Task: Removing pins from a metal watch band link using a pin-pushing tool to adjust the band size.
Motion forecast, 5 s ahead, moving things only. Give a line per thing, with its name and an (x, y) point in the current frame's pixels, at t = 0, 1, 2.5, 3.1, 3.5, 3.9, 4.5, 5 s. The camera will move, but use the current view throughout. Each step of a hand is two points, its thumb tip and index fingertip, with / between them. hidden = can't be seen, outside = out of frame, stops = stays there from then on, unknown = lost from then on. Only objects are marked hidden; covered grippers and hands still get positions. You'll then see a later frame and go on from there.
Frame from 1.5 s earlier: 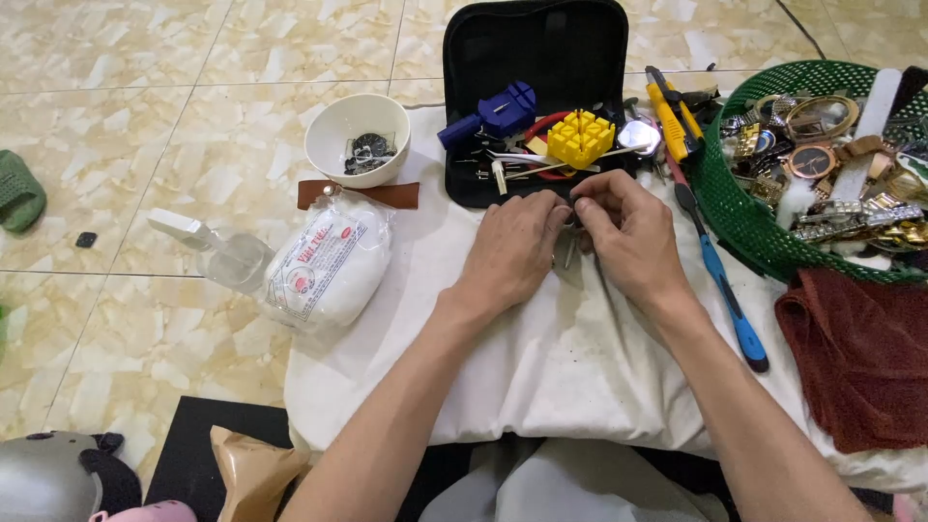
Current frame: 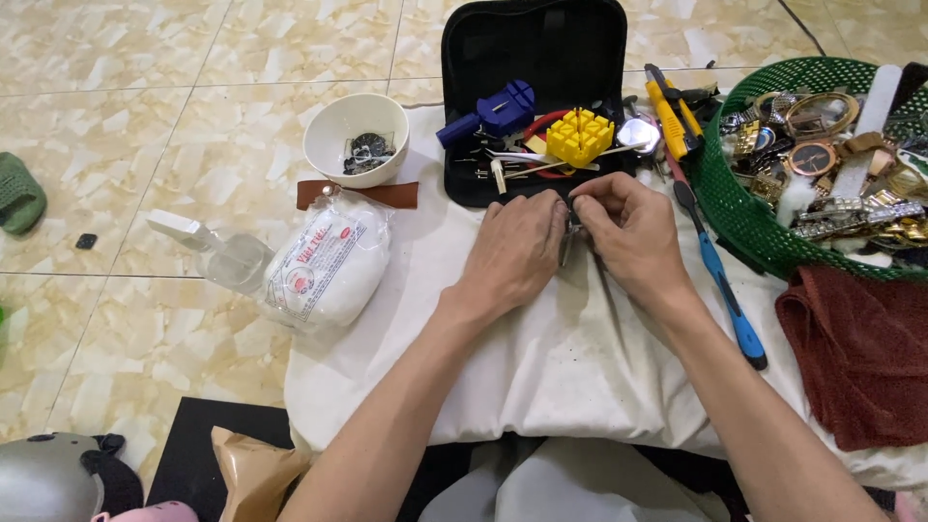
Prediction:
small dark watch case: (574, 218) (574, 210) (577, 204) (574, 205) (575, 202) stops
left hand: (562, 203)/(558, 229) (551, 186)/(551, 233) (568, 216)/(571, 204) stops

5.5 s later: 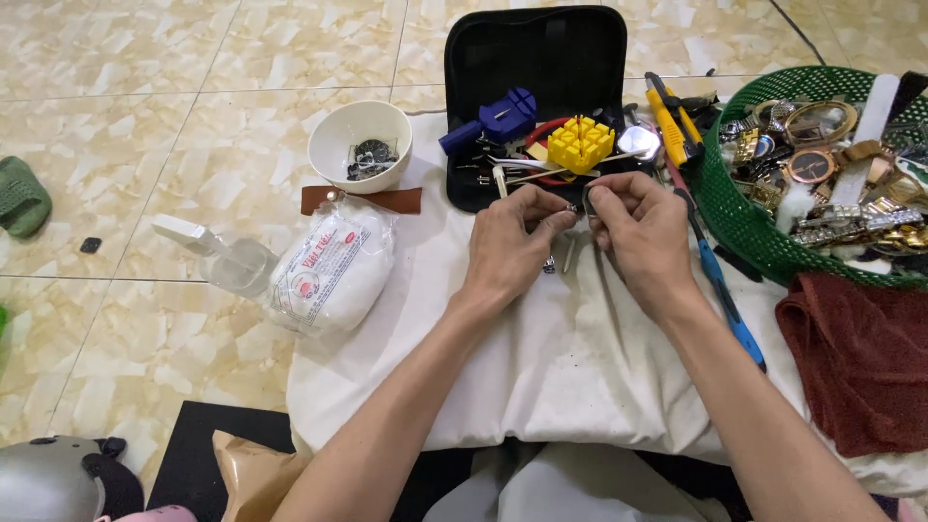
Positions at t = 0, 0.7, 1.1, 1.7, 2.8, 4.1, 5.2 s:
right hand: (596, 194)/(589, 188) (589, 197)/(583, 193) (585, 202)/(580, 197) (589, 193)/(582, 189) (583, 201)/(578, 194) (578, 218)/(580, 205) (579, 197)/(574, 188)

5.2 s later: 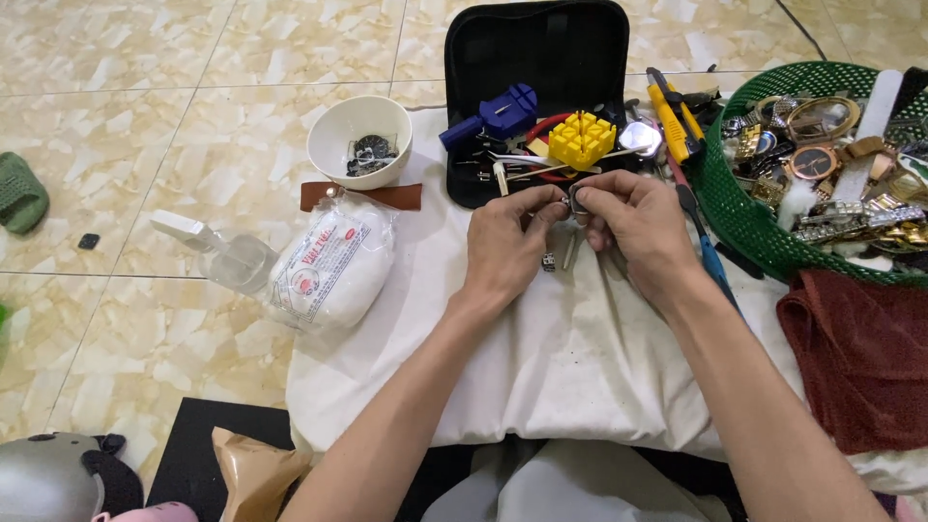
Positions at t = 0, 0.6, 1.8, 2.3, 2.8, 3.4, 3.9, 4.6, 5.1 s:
left hand: (555, 206)/(564, 200) (560, 206)/(568, 199) (565, 206)/(567, 191) (564, 207)/(569, 194) (569, 209)/(557, 198) (555, 199)/(560, 178) (559, 202)/(568, 185) (558, 200)/(571, 181) (564, 203)/(567, 188)

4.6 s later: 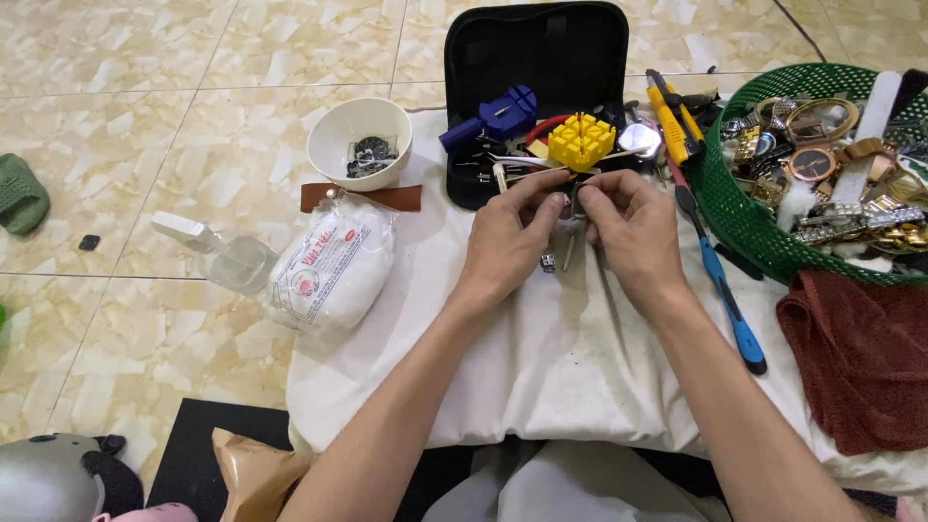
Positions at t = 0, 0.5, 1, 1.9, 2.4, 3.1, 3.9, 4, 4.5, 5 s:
small dark watch case: (579, 200) (576, 199) (575, 201) (576, 213) (576, 214) (574, 225) (573, 218) stops
left hand: (557, 200)/(570, 181) (563, 203)/(566, 188) (559, 201)/(565, 209) (560, 203)/(562, 224) stops
right hand: (585, 193)/(581, 187) (584, 191)/(582, 186) (580, 193)/(577, 196) (580, 196)/(574, 214) (579, 201)/(573, 216) (576, 216)/(571, 229) (580, 204)/(570, 217) stops

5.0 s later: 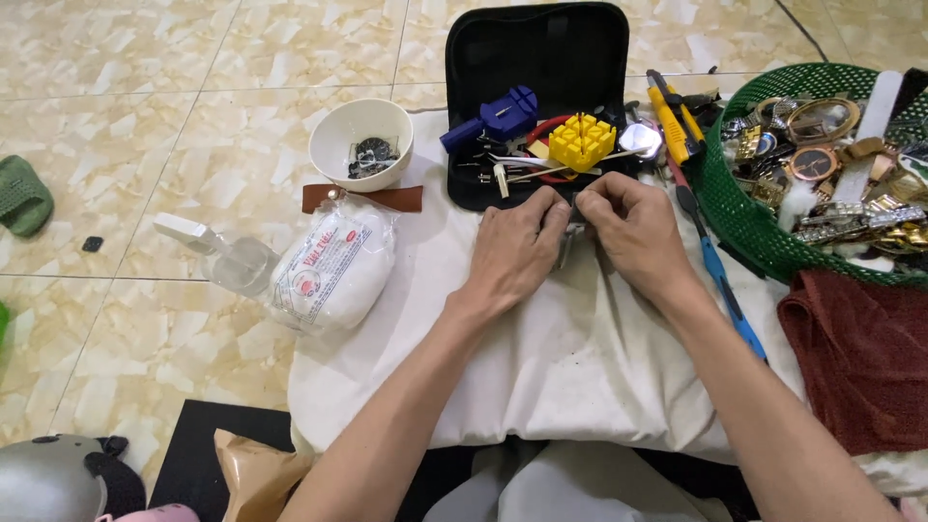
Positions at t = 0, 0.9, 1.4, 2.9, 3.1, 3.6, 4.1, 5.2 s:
right hand: (585, 199)/(575, 215) (580, 209)/(575, 223) (582, 206)/(575, 218) (569, 218)/(571, 229) (592, 199)/(584, 209) (583, 198)/(575, 205) (586, 198)/(576, 212) (593, 195)/(580, 203)

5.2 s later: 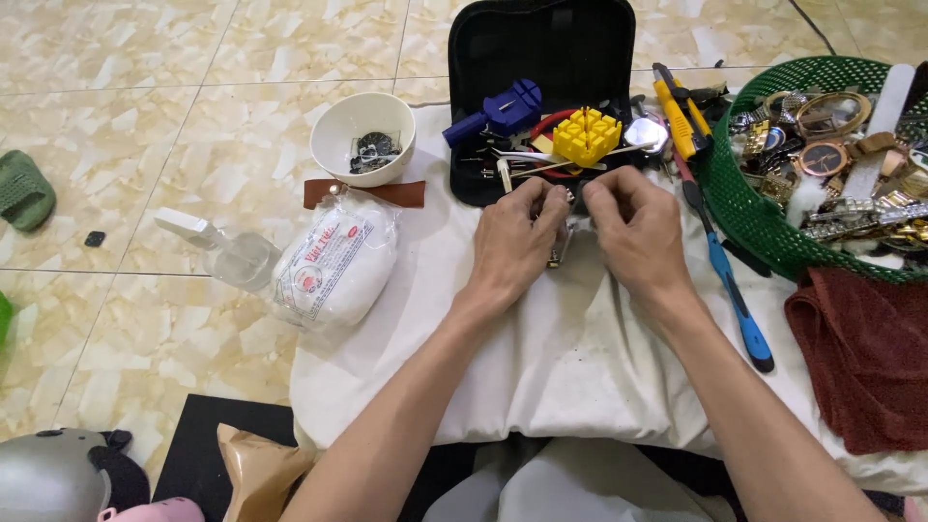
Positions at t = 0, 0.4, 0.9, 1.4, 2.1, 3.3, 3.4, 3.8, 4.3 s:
left hand: (557, 192)/(564, 220) (555, 192)/(566, 217) (564, 207)/(565, 232) stops
right hand: (595, 190)/(581, 199) (590, 189)/(579, 199) (589, 189)/(577, 199) (585, 189)/(575, 207) (586, 192)/(578, 206) (588, 202)/(581, 219) (588, 200)/(581, 213) (590, 200)/(580, 210) (587, 205)/(580, 218)

